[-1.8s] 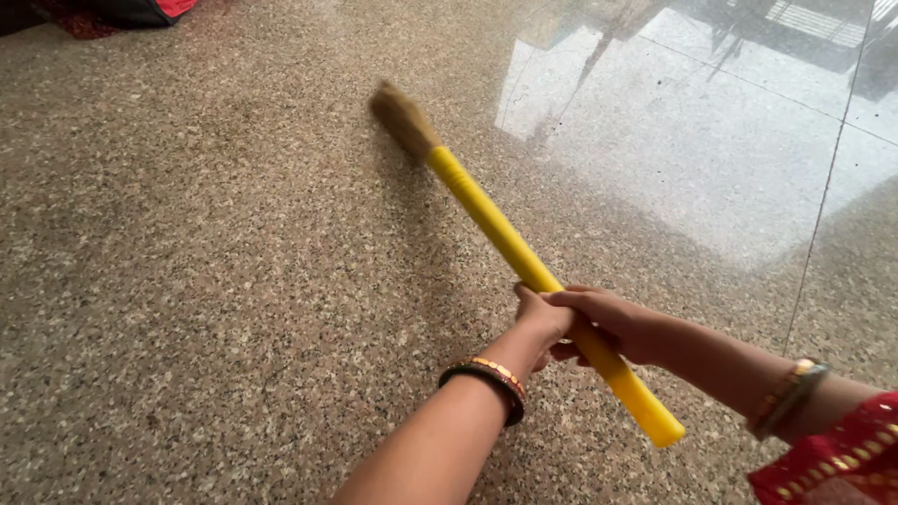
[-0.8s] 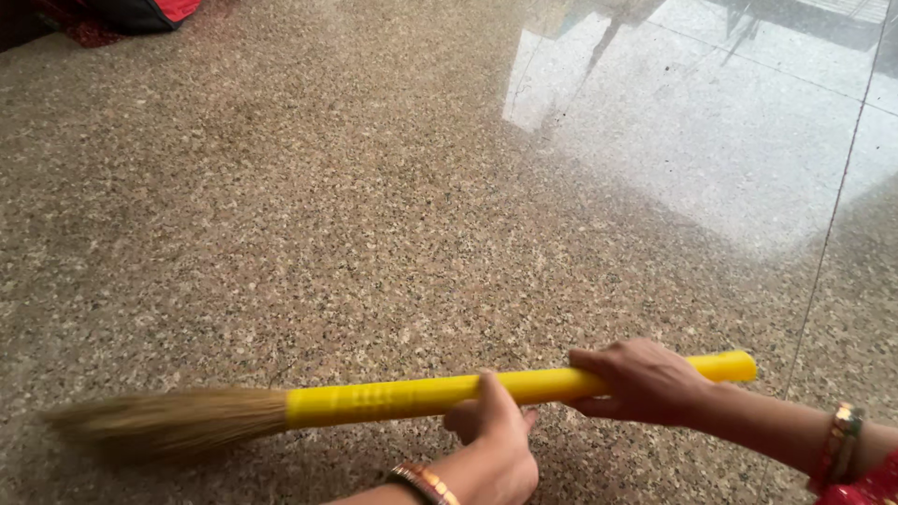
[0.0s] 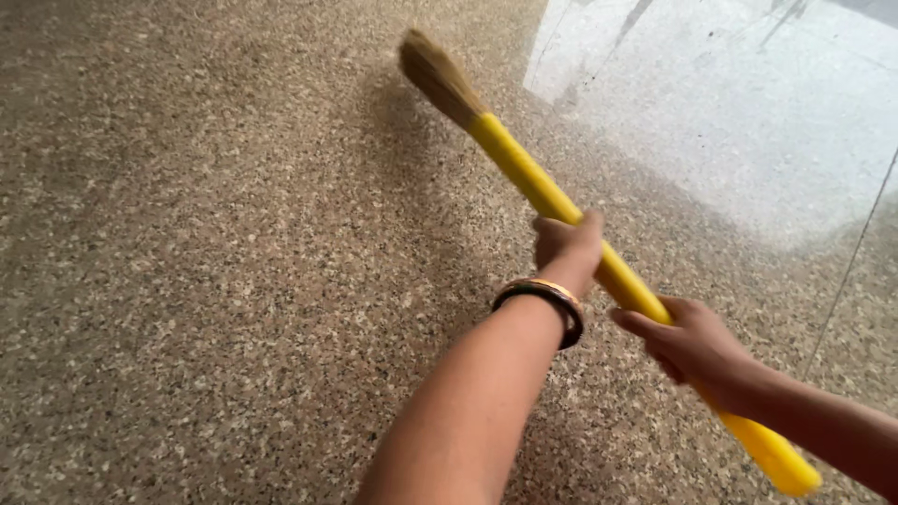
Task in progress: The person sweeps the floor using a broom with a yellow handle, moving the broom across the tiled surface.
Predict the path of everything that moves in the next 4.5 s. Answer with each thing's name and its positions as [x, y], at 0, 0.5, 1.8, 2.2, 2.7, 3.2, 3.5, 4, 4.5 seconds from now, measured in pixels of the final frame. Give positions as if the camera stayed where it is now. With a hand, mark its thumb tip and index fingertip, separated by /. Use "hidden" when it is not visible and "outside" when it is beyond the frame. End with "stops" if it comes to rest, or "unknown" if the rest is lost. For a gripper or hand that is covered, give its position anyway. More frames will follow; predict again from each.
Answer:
grass broom with yellow handle: [554, 205] [337, 173] [227, 160] [375, 153] [506, 200] [431, 131] [289, 125] [451, 121] [592, 175]
left hand: [591, 213]/[547, 220] [377, 168]/[339, 190] [297, 213]/[227, 183] [392, 227]/[355, 159] [493, 268]/[485, 191] [449, 192]/[418, 153] [353, 158]/[315, 148] [470, 194]/[431, 142] [581, 240]/[570, 174]
right hand: [617, 321]/[640, 341] [425, 283]/[431, 287] [287, 240]/[281, 264] [376, 253]/[354, 267] [468, 274]/[447, 275] [431, 243]/[411, 261] [363, 207]/[358, 237] [473, 215]/[447, 227] [559, 237]/[525, 231]

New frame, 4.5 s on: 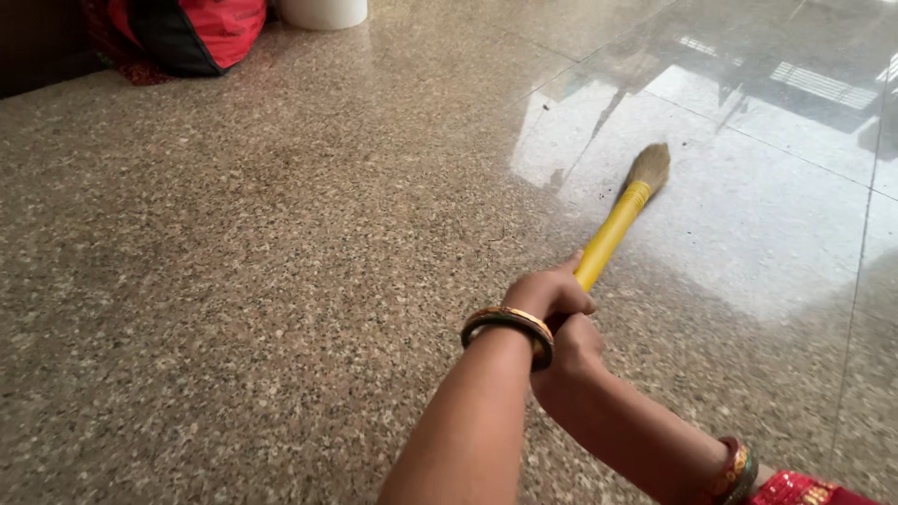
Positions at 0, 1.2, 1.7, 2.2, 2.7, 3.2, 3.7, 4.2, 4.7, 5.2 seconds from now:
grass broom with yellow handle: [599, 251] [544, 243] [660, 271] [526, 275] [638, 333] [584, 304] [637, 301] [577, 298] [622, 371] [523, 303]
left hand: [591, 309]/[579, 249] [553, 315]/[529, 286] [616, 333]/[621, 286] [537, 352]/[517, 323] [637, 438]/[598, 374] [630, 417]/[570, 378] [674, 400]/[650, 383] [607, 323]/[617, 341] [688, 427]/[623, 413] [613, 352]/[577, 359]
right hand: [571, 306]/[539, 299] [532, 284]/[529, 314] [628, 286]/[613, 307] [513, 318]/[508, 346] [611, 374]/[604, 394] [567, 367]/[565, 366] [607, 347]/[624, 347] [610, 396]/[626, 372] [673, 502]/[689, 457] [614, 417]/[626, 384]

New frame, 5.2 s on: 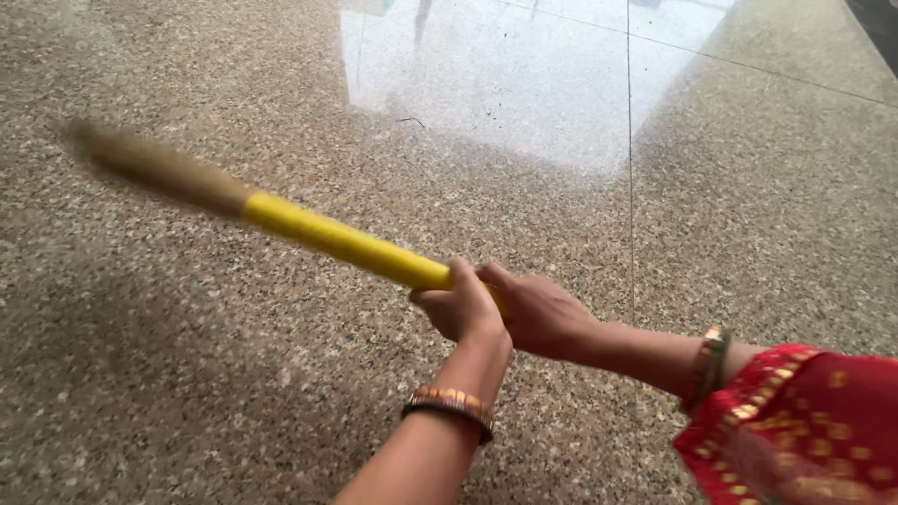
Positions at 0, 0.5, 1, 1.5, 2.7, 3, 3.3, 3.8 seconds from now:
grass broom with yellow handle: [358, 250] [398, 257] [443, 242] [441, 253] [427, 272] [417, 265] [501, 244] [373, 224]
left hand: [456, 261]/[432, 280] [471, 256]/[460, 277] [504, 251]/[486, 270] [516, 248]/[520, 262] [477, 261]/[481, 274] [457, 264]/[456, 280] [542, 259]/[524, 271] [421, 223]/[402, 241]
right hand: [478, 317]/[480, 283] [497, 316]/[494, 273] [529, 316]/[527, 281] [547, 296]/[545, 261] [527, 320]/[534, 297] [494, 331]/[502, 313] [547, 337]/[552, 322] [508, 309]/[515, 282]

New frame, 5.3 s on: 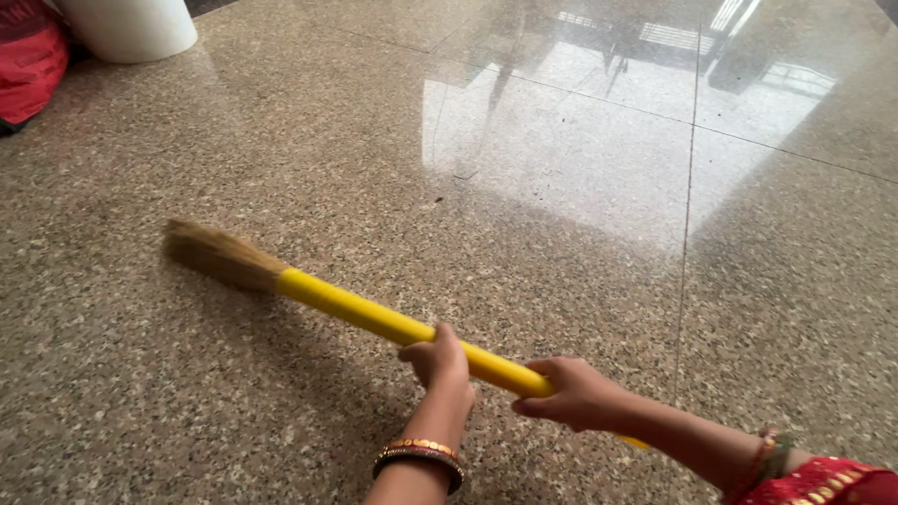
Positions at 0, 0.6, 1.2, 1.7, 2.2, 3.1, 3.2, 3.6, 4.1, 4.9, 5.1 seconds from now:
grass broom with yellow handle: [379, 320] [412, 298] [339, 379] [326, 397] [386, 393] [474, 371] [481, 358] [439, 381] [461, 314] [360, 320] [383, 307]
left hand: [444, 329]/[412, 347] [474, 316]/[440, 325] [416, 362]/[413, 373] [418, 393]/[411, 410] [480, 403]/[474, 415] [553, 372]/[531, 385] [559, 359]/[543, 375] [529, 384]/[516, 398] [525, 315]/[512, 327] [423, 321]/[420, 330] [448, 310]/[450, 319]
right hand: [515, 410]/[515, 391] [521, 408]/[530, 397] [499, 431]/[504, 408] [506, 458]/[517, 437] [557, 483]/[553, 463] [627, 461]/[638, 450] [632, 455]/[639, 445] [619, 463]/[624, 438] [602, 406]/[603, 392] [506, 414]/[521, 395] [526, 408]/[544, 394]

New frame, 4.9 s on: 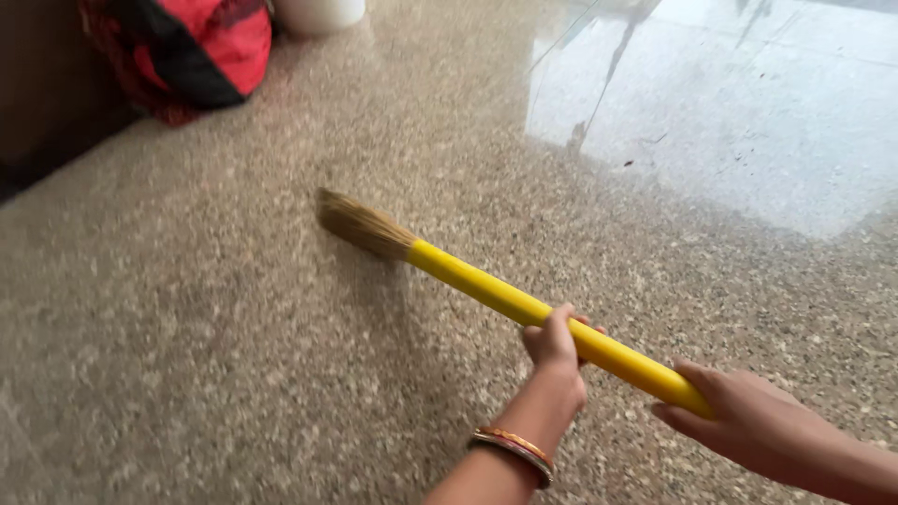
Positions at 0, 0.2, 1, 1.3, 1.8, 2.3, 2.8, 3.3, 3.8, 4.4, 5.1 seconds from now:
grass broom with yellow handle: [505, 299] [529, 289] [438, 276] [551, 243] [443, 255] [484, 252] [444, 241] [466, 266] [469, 216] [472, 248] [445, 214]
left hand: [568, 308]/[563, 317] [597, 301]/[595, 309] [508, 288]/[447, 308] [606, 266]/[532, 260] [503, 263]/[443, 276] [542, 273]/[476, 275] [510, 255]/[451, 266] [529, 273]/[479, 288] [541, 244]/[483, 245] [523, 278]/[465, 272] [487, 240]/[427, 230]
right hand: [660, 420]/[674, 403] [687, 419]/[705, 407] [562, 346]/[571, 332] [633, 343]/[644, 348] [591, 351]/[589, 351] [602, 362]/[612, 366] [594, 341]/[597, 334] [616, 363]/[615, 355] [610, 343]/[620, 333] [574, 358]/[584, 357] [529, 353]/[530, 344]

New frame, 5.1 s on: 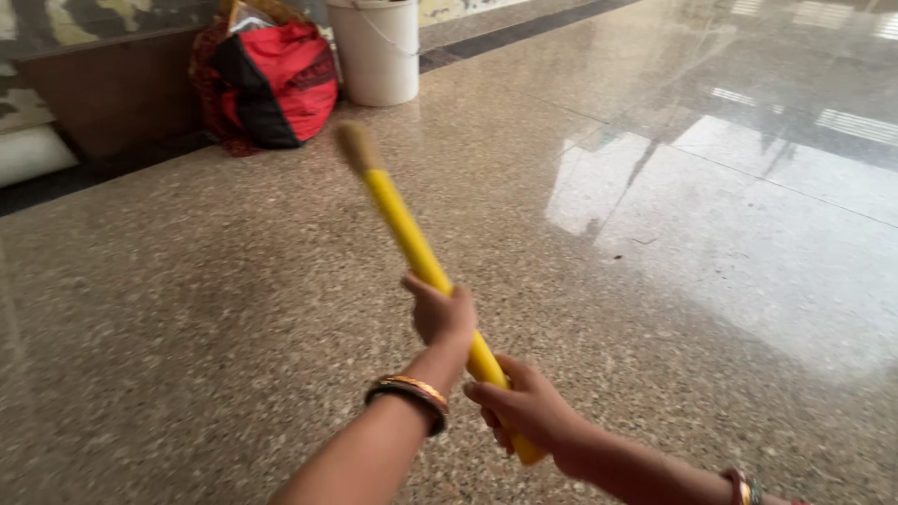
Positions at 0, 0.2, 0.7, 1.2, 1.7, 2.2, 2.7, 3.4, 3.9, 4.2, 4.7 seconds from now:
grass broom with yellow handle: [420, 257] [272, 284] [182, 368] [400, 246] [227, 278] [160, 299] [314, 243] [183, 279] [321, 267] [312, 248] [177, 322]
left hand: [455, 288]/[404, 270] [344, 308]/[281, 309] [261, 377]/[188, 395] [443, 273]/[395, 256] [292, 288]/[251, 304] [229, 315]/[169, 325] [333, 273]/[293, 243] [273, 288]/[227, 299] [381, 302]/[335, 303] [357, 282]/[314, 274] [255, 342]/[194, 358]
right hand: [465, 388]/[471, 384] [388, 384]/[394, 350] [312, 429]/[308, 405] [459, 338]/[473, 335] [312, 335]/[320, 338] [232, 347]/[251, 364] [311, 306]/[305, 326] [286, 297]/[307, 321] [390, 334]/[402, 353] [355, 337]/[365, 337] [285, 392]/[297, 391]

